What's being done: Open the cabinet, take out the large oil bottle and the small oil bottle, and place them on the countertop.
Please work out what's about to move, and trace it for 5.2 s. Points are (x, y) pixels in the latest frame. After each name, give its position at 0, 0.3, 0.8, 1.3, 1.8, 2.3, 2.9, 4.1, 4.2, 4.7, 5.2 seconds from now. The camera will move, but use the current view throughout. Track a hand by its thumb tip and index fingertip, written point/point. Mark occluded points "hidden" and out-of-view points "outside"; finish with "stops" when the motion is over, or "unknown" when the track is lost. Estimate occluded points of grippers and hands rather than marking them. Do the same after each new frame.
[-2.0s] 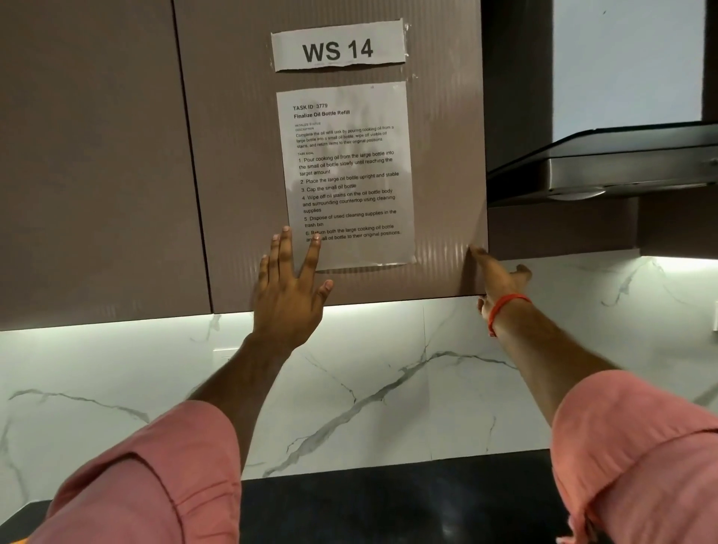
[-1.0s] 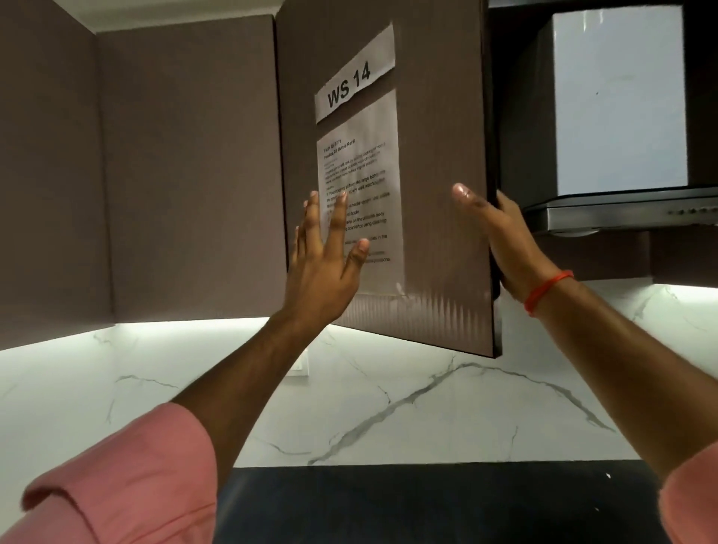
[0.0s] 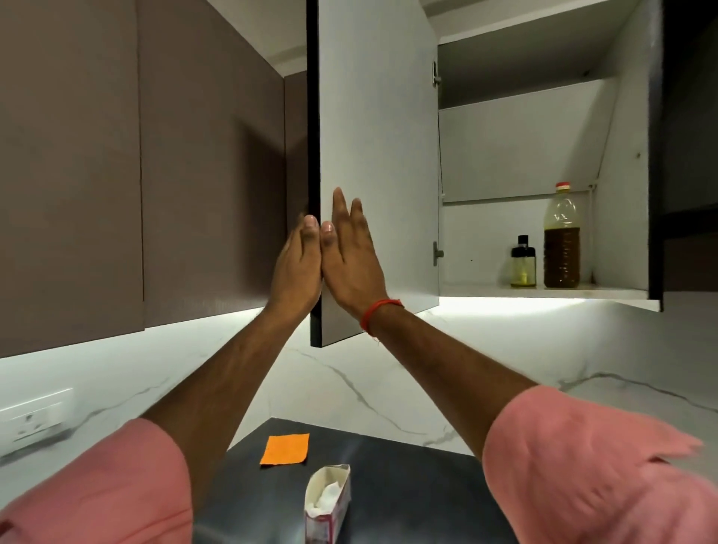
brown cabinet door with paper labels: (379, 146) (382, 147) (378, 182) stops
large plastic oil bottle: (562, 239) (562, 239) (562, 239) (562, 239) (562, 239) (562, 239) (561, 239) (590, 261) (591, 276) (584, 370) (582, 462)
small glass oil bottle: (523, 269) (523, 269) (523, 269) (523, 269) (523, 269) (523, 269) (524, 272) (529, 296) (528, 314) (523, 405) (524, 490)
black cap with yellow oil brush: (523, 249) (523, 249) (523, 249) (523, 249) (523, 249) (523, 249) (522, 250) (522, 267) (521, 284) (517, 379) (519, 465)
red bottle cap: (563, 185) (563, 185) (563, 185) (563, 185) (563, 185) (563, 185) (561, 184) (587, 186) (587, 204) (579, 301) (577, 399)
left hand: (312, 218)/(305, 206) (319, 213)/(297, 182) (458, 229)/(440, 177) (541, 242)/(512, 224) (553, 253)/(520, 241) (542, 256)/(507, 245) (541, 267)/(526, 262) (545, 289)/(532, 279) (546, 307)/(534, 294) (542, 405)/(529, 383) (546, 495)/(528, 467)
right hand: (322, 227)/(338, 193) (332, 229)/(345, 191) (454, 222)/(470, 189) (592, 234)/(604, 213) (600, 243)/(613, 226) (563, 249)/(591, 237) (541, 254)/(559, 245) (569, 284)/(584, 266) (572, 304)/(585, 283) (561, 391)/(580, 371) (561, 488)/(581, 462)

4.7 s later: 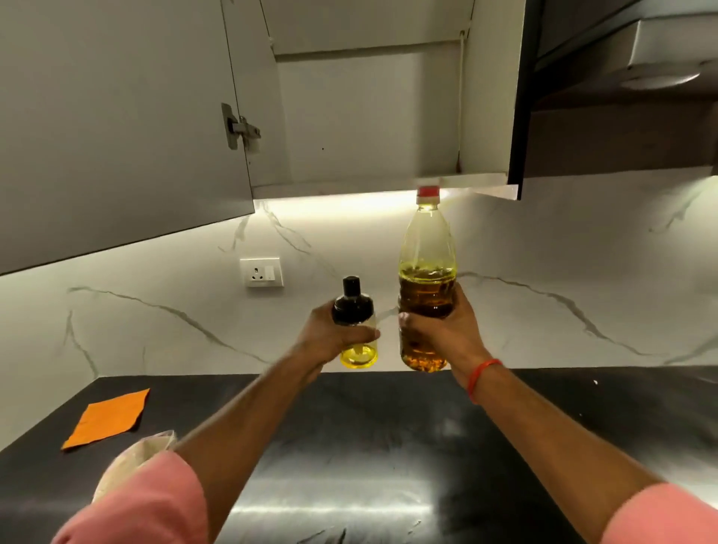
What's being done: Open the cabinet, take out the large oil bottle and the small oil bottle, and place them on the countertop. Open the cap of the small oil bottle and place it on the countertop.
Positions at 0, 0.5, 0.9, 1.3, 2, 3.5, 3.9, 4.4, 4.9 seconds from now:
large plastic oil bottle: (427, 285) (425, 384) (430, 436) (436, 458) (441, 468) stops
small glass oil bottle: (357, 339) (363, 427) (356, 478) (359, 505) (361, 501) (361, 512) (362, 512) (361, 506) (360, 498)
black cap with yellow oil brush: (352, 306) (359, 401) (351, 453) (355, 479) (360, 484) (363, 484) (362, 490) (363, 472) (333, 456)
red bottle cap: (427, 192) (423, 316) (426, 372) (434, 396) (444, 411) stops
left hand: (377, 337)/(366, 310) (384, 431)/(370, 400) (373, 485)/(358, 453) (378, 515)/(363, 477) (384, 523)/(356, 458) (379, 494)/(348, 477) (342, 498)/(376, 476) (377, 479)/(350, 471) (346, 454)/(332, 456)
right hand: (397, 318)/(425, 286) (399, 419)/(425, 383) (407, 471)/(432, 435) (410, 493)/(437, 456) (414, 516)/(459, 465) (347, 519)/(359, 491) stops

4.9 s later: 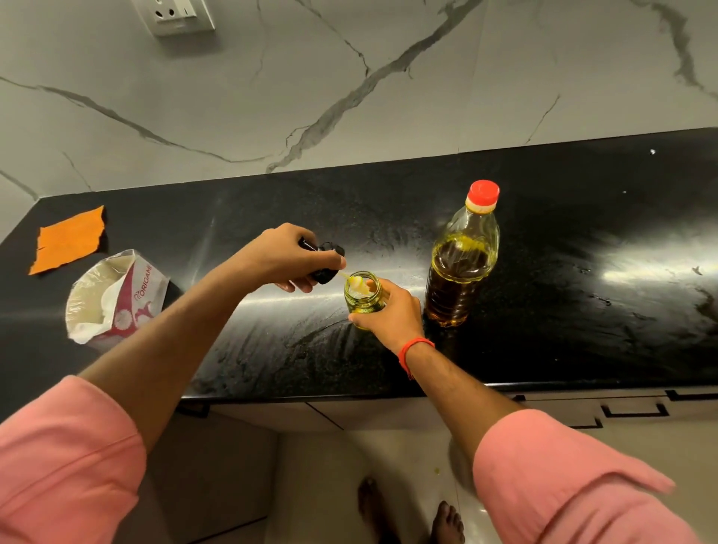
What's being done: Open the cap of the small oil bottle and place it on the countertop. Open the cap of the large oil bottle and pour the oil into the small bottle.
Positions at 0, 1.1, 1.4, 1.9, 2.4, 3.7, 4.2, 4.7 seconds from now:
black cap with yellow oil brush: (324, 261) (270, 310) stops
red bottle cap: (484, 192) (484, 192) (484, 192) (484, 192) (484, 192) (484, 190) (432, 163) (317, 310)
left hand: (342, 258)/(324, 260) (284, 329)/(263, 297) (289, 333)/(265, 277) (311, 289)/(285, 217) (478, 199)/(518, 157) (483, 185)/(511, 182) (441, 181)/(441, 160) (321, 315)/(312, 315)
right hand: (348, 317)/(361, 291) (347, 319)/(364, 288) (346, 322)/(368, 275) (380, 325)/(402, 289) (443, 258)/(483, 201) (435, 265)/(461, 217) (435, 269)/(467, 219) (426, 286)/(462, 234)

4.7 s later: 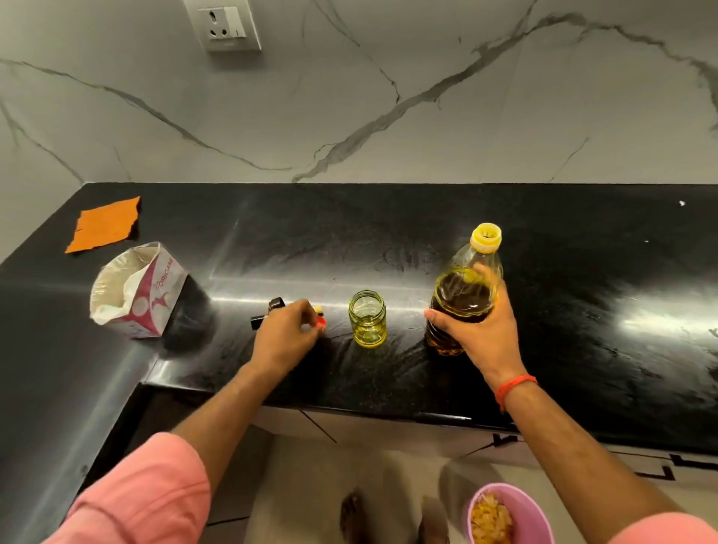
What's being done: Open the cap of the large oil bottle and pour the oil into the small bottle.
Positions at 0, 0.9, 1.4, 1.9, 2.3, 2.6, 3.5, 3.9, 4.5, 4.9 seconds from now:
left hand: (323, 328)/(314, 327) (350, 347)/(332, 300) (390, 334)/(359, 284) (385, 335)/(367, 303) (383, 335)/(368, 302) (385, 336)/(373, 303) stops
right hand: (426, 314)/(469, 268) (429, 309)/(462, 278) (449, 324)/(467, 283) (457, 331)/(456, 283) (460, 329)/(456, 280) (463, 328)/(459, 279) (463, 334)/(459, 284) (463, 332)/(459, 284) stops

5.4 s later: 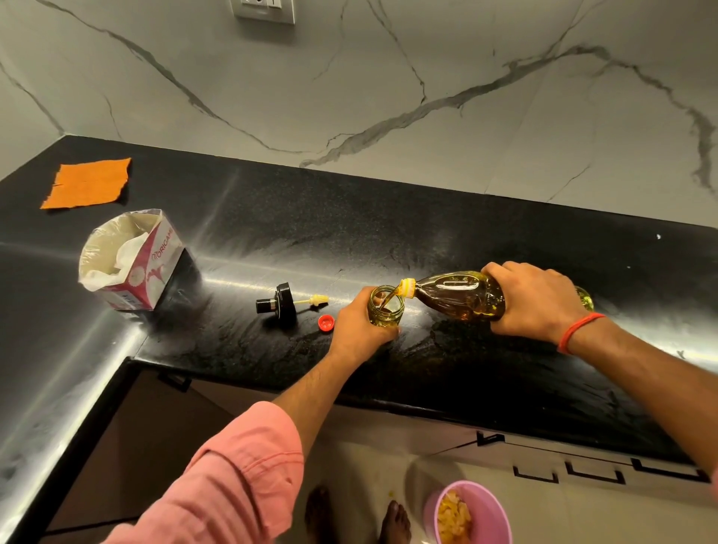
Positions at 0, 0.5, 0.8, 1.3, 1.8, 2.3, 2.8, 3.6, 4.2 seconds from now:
large plastic oil bottle: (486, 296) (488, 296) (489, 295) (491, 293) (495, 289) (498, 288) (493, 289) (495, 283) (501, 280)
right hand: (480, 328)/(479, 278) (483, 328)/(482, 278) (484, 328)/(482, 278) (485, 326)/(482, 276) (489, 323)/(488, 273) (491, 321)/(491, 270) (487, 321)/(487, 271) (487, 317)/(487, 263) (492, 315)/(492, 261)

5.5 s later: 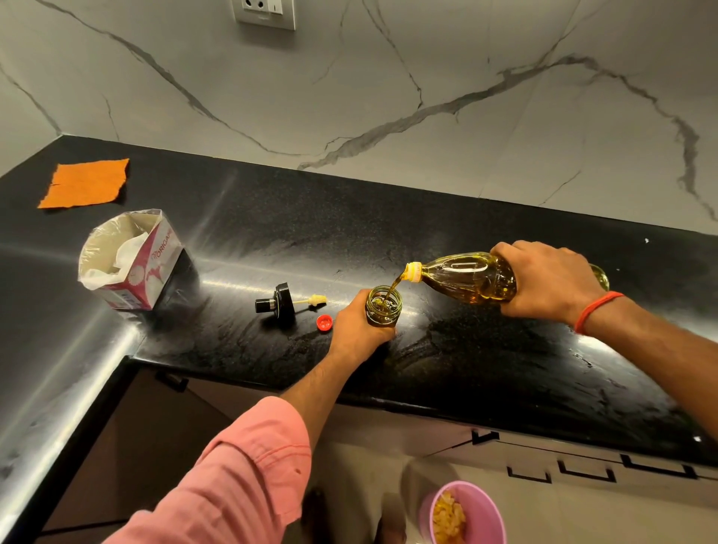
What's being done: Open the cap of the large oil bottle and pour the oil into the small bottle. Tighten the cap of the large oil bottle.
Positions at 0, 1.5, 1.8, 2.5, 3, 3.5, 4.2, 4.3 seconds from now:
large plastic oil bottle: (497, 277) (501, 275) (501, 276) (498, 276) (471, 293) (479, 277) (481, 296) (483, 300)
left hand: (397, 330)/(384, 299) (397, 332)/(384, 299) (396, 331)/(385, 299) (397, 331)/(384, 298) (397, 332)/(383, 299) (385, 346)/(370, 290) (322, 329)/(337, 317) (324, 323)/(334, 314)
right hand: (489, 311)/(489, 260) (492, 308)/(493, 256) (492, 309)/(493, 257) (491, 309)/(490, 256) (469, 327)/(471, 277) (458, 303)/(481, 268) (446, 309)/(483, 281) (447, 312)/(486, 284)

